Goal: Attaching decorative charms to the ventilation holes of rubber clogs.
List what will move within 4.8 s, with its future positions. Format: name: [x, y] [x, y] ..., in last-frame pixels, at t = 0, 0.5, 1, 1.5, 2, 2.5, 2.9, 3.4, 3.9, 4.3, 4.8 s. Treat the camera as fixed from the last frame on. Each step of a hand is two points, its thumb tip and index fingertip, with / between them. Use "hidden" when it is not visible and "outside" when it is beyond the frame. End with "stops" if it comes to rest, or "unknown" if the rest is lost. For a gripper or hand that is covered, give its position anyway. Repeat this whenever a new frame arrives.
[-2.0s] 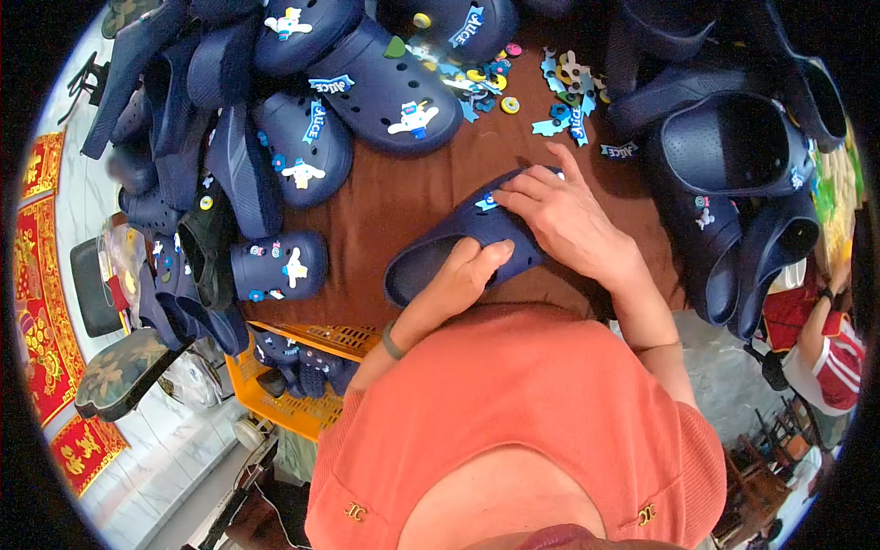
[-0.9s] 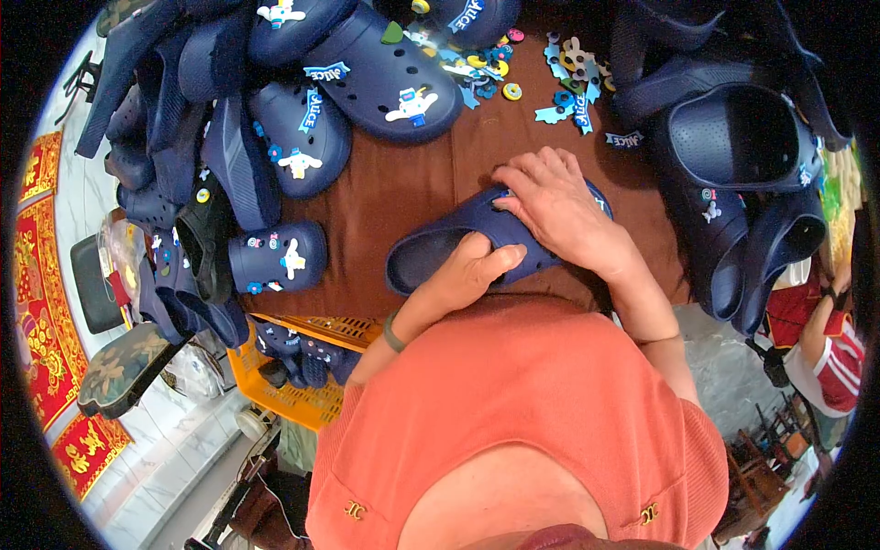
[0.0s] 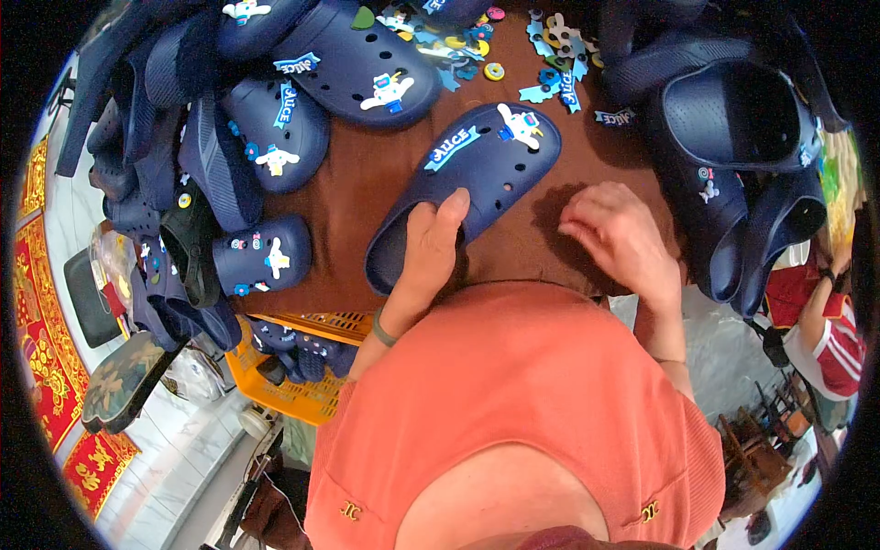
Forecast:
navy rubber clog: [467, 186] [462, 183] [457, 184] [450, 185] [451, 185] [458, 188] [451, 179] [455, 183] [444, 189] [448, 193] [449, 196]
blue flower charm: hidden hidden hidden [512, 180] [496, 177] [502, 185] hidden hidden hidden [504, 196] [499, 200]
blue Alice banner charm: [538, 91] [538, 91] [562, 143] stops
left hand: [458, 191]/[469, 220] [445, 186]/[467, 202] [446, 189]/[463, 200] [445, 183]/[474, 196] [467, 190]/[481, 197] [478, 206]/[489, 190] [502, 216]/[493, 179] [490, 214]/[492, 184] [492, 215]/[497, 183] [498, 212]/[495, 179] [392, 199]/[371, 188]
right hand: [571, 228]/[576, 220] [563, 106]/[550, 89] [566, 104]/[561, 83] [520, 189]/[525, 178] [526, 213]/[506, 183] [526, 207]/[514, 189] [525, 228]/[513, 214] [527, 225]/[501, 201] [534, 234]/[500, 202] [541, 211]/[512, 180] [571, 179]/[570, 156]

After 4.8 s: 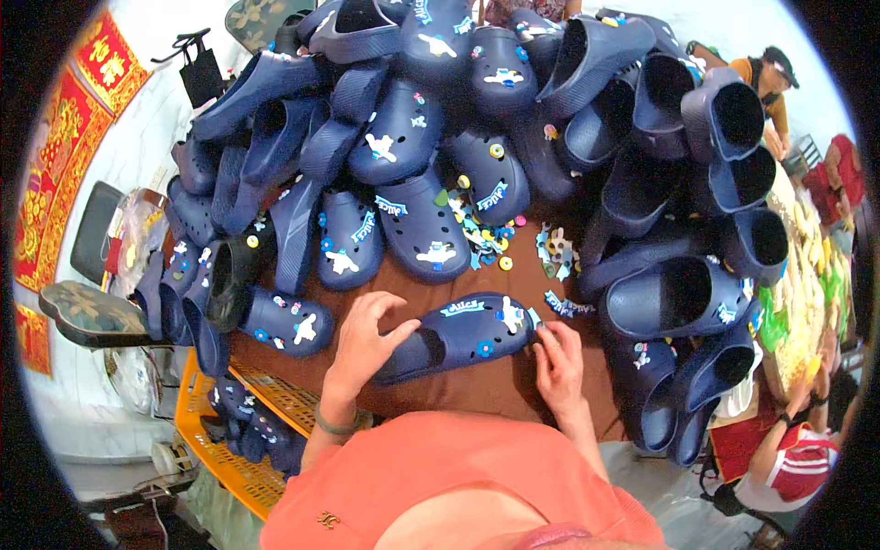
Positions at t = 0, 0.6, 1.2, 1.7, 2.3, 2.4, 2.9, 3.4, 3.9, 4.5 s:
navy rubber clog: [454, 334] [435, 283] [530, 39] [561, 33] [528, 40] stops
blue Alice banner charm: [463, 307] [406, 250] hidden hidden hidden hidden hidden hidden hidden hidden
blue flower charm: [484, 349] [443, 283] hidden hidden hidden hidden hidden hidden hidden hidden
navy clog with flower and puppy charms: hidden hidden hidden hidden [220, 194] [220, 194] [228, 188] [157, 270] [422, 323] [431, 335]
left hand: [413, 326]/[401, 313] [382, 309]/[384, 289] [510, 47]/[513, 34] [530, 47]/[510, 42] [199, 179]/[198, 184] [207, 203]/[205, 211] [226, 193]/[224, 195] [137, 296]/[127, 278] [353, 351]/[347, 329] [253, 157]/[253, 156]

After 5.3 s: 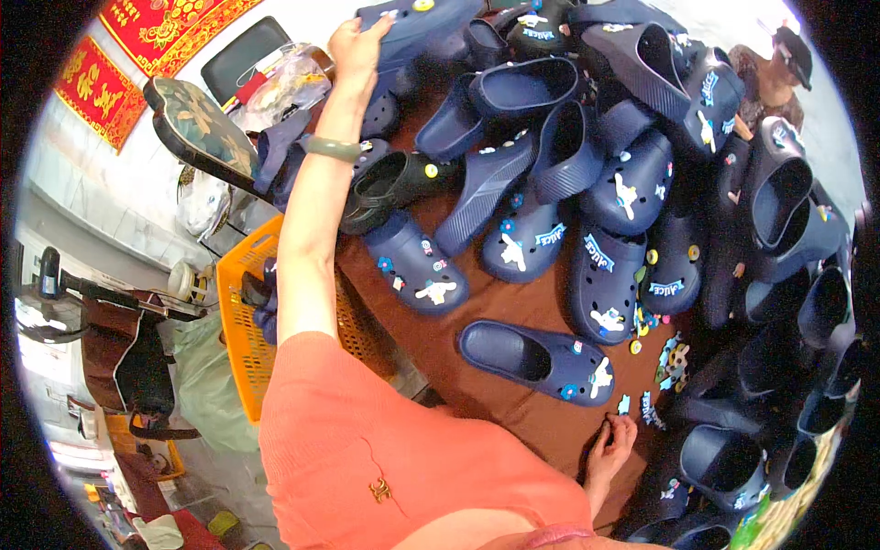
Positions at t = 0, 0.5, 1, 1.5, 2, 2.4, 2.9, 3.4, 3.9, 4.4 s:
navy clog with flower and puppy charms: [536, 362] [536, 362] [536, 362] [536, 362] [546, 363] [567, 373] [377, 110] [401, 127] hidden hidden
navy clog with yellow charm: [419, 27] [546, 37] [515, 60] [479, 90] stops
navy rubber clog: [279, 144] [279, 144] [279, 144] [279, 144] [279, 144] [279, 144] [279, 144] [274, 140] [263, 69] [556, 386]
left hand: [388, 17]/[385, 14] [563, 62]/[519, 20] [536, 53]/[522, 47] [505, 316]/[505, 305] [565, 410]/[580, 392] [557, 401]/[549, 386] [388, 75]/[390, 71] [290, 151]/[274, 147] [269, 122]/[255, 129] [459, 381]/[474, 364]

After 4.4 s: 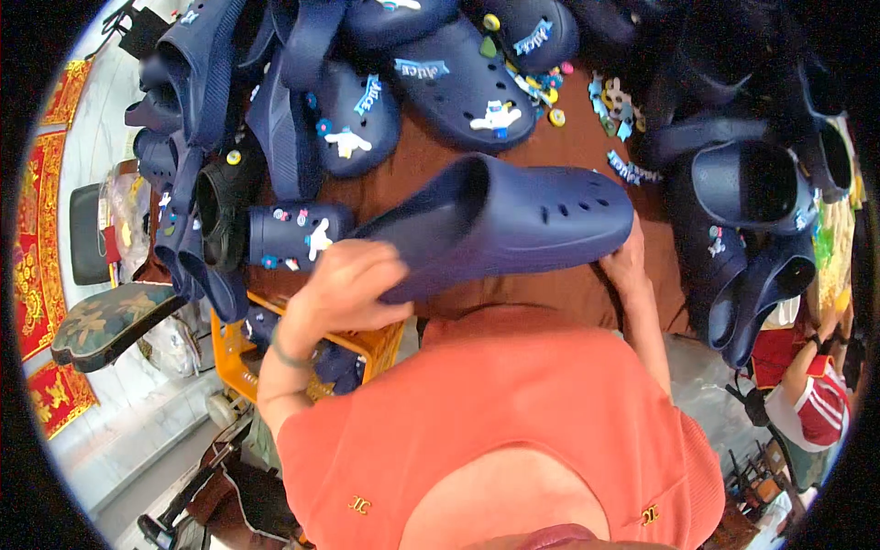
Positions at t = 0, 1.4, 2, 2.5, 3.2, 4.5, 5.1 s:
white puppy charm: hidden hidden hidden [611, 124] [565, 196] [587, 237] [574, 203]
blue Alice banner charm: hidden [622, 198] [603, 193] [603, 193] hidden hidden hidden
left hand: [398, 301]/[386, 279] [515, 234]/[524, 211] [520, 234]/[526, 208] [523, 233]/[532, 214] [526, 236]/[539, 210] [525, 290]/[527, 259] [518, 236]/[532, 211]
right hand: [598, 227]/[599, 204] [630, 205]/[633, 194] [607, 113]/[606, 83] [617, 130]/[615, 114] [584, 221]/[578, 207] [584, 244]/[581, 181] [571, 207]/[572, 176]

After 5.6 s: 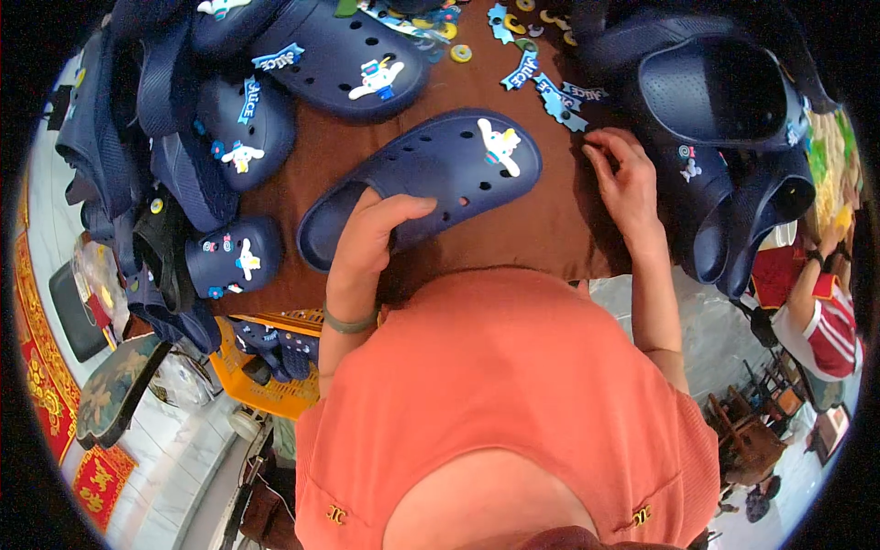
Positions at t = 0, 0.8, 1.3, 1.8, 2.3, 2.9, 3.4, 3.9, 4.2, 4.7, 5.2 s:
navy rubber clog: [419, 183] [433, 176] [429, 175] [425, 177] [430, 198] stops
white puppy charm: [499, 146] [515, 127] [514, 126] [514, 123] [546, 191] hidden hidden [544, 166] [546, 168] [542, 161] [532, 167]
blue Alice banner charm: [564, 110] [523, 150] [505, 150] [511, 146] [474, 139] [461, 148] [460, 146] [472, 145] [472, 146] [469, 143] [457, 150]
round yellow charm: hidden hidden hidden hidden hidden hidden hidden hidden hidden [529, 221] [589, 155]
left hand: [426, 203]/[448, 177] [449, 170]/[469, 164] [454, 171]/[472, 160] [454, 173]/[475, 156] [478, 213]/[493, 188] [477, 210]/[491, 189] [474, 209]/[489, 183] [477, 202]/[497, 188] [478, 204]/[497, 182] [471, 192]/[490, 183] [451, 201]/[464, 198]
right hand: [587, 148]/[591, 135] [551, 174]/[550, 159] [523, 200]/[519, 169] [540, 170]/[536, 151] [506, 146]/[491, 132] [517, 162]/[483, 139] [523, 166]/[482, 144] [520, 35]/[510, 12] [525, 33]/[520, 18] [541, 223]/[536, 208] [595, 168]/[594, 150]

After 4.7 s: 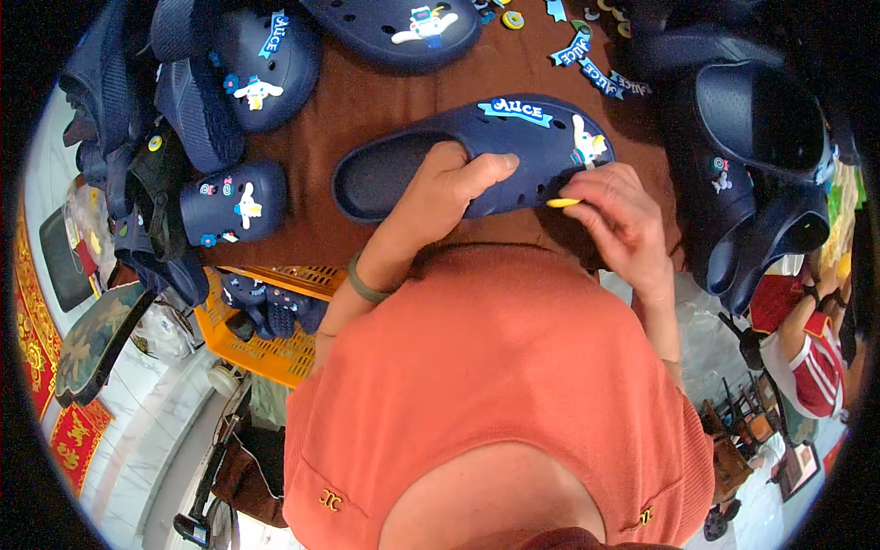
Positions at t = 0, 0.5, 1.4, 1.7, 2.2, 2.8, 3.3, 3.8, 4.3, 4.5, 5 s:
navy rubber clog: [474, 155] [465, 157] [449, 156] [446, 158] [442, 160] [459, 145] [447, 156] [444, 161] [452, 154] [462, 156] [448, 156]
white puppy charm: [587, 143] [573, 148] [555, 136] [551, 142] [552, 132] hidden hidden hidden hidden [541, 114] hidden
blue Alice banner charm: [516, 110] [499, 115] [482, 110] [486, 104] [480, 108] [484, 108] [471, 114] [478, 114] [475, 109] [479, 110] [483, 113]
round yellow charm: [562, 202] [630, 147] [535, 179] [530, 173] [535, 185] [532, 175] [519, 174] [527, 175] stops
left hand: [511, 161]/[528, 156] [485, 168]/[496, 167] [477, 166]/[496, 160] [479, 163]/[492, 158] [476, 161]/[492, 156] [462, 181]/[477, 168] [464, 190]/[480, 169] [480, 188]/[493, 188] [471, 182]/[481, 170] [474, 188]/[486, 174] [488, 194]/[503, 165]
right hand: [574, 206]/[572, 190] [634, 161]/[637, 143] [555, 179]/[555, 153] [542, 165]/[543, 126] [551, 190]/[549, 176] [536, 178]/[544, 157] [527, 176]/[523, 117] [532, 183]/[520, 115] [528, 182]/[534, 157] [529, 186]/[535, 173] [537, 184]/[529, 172]

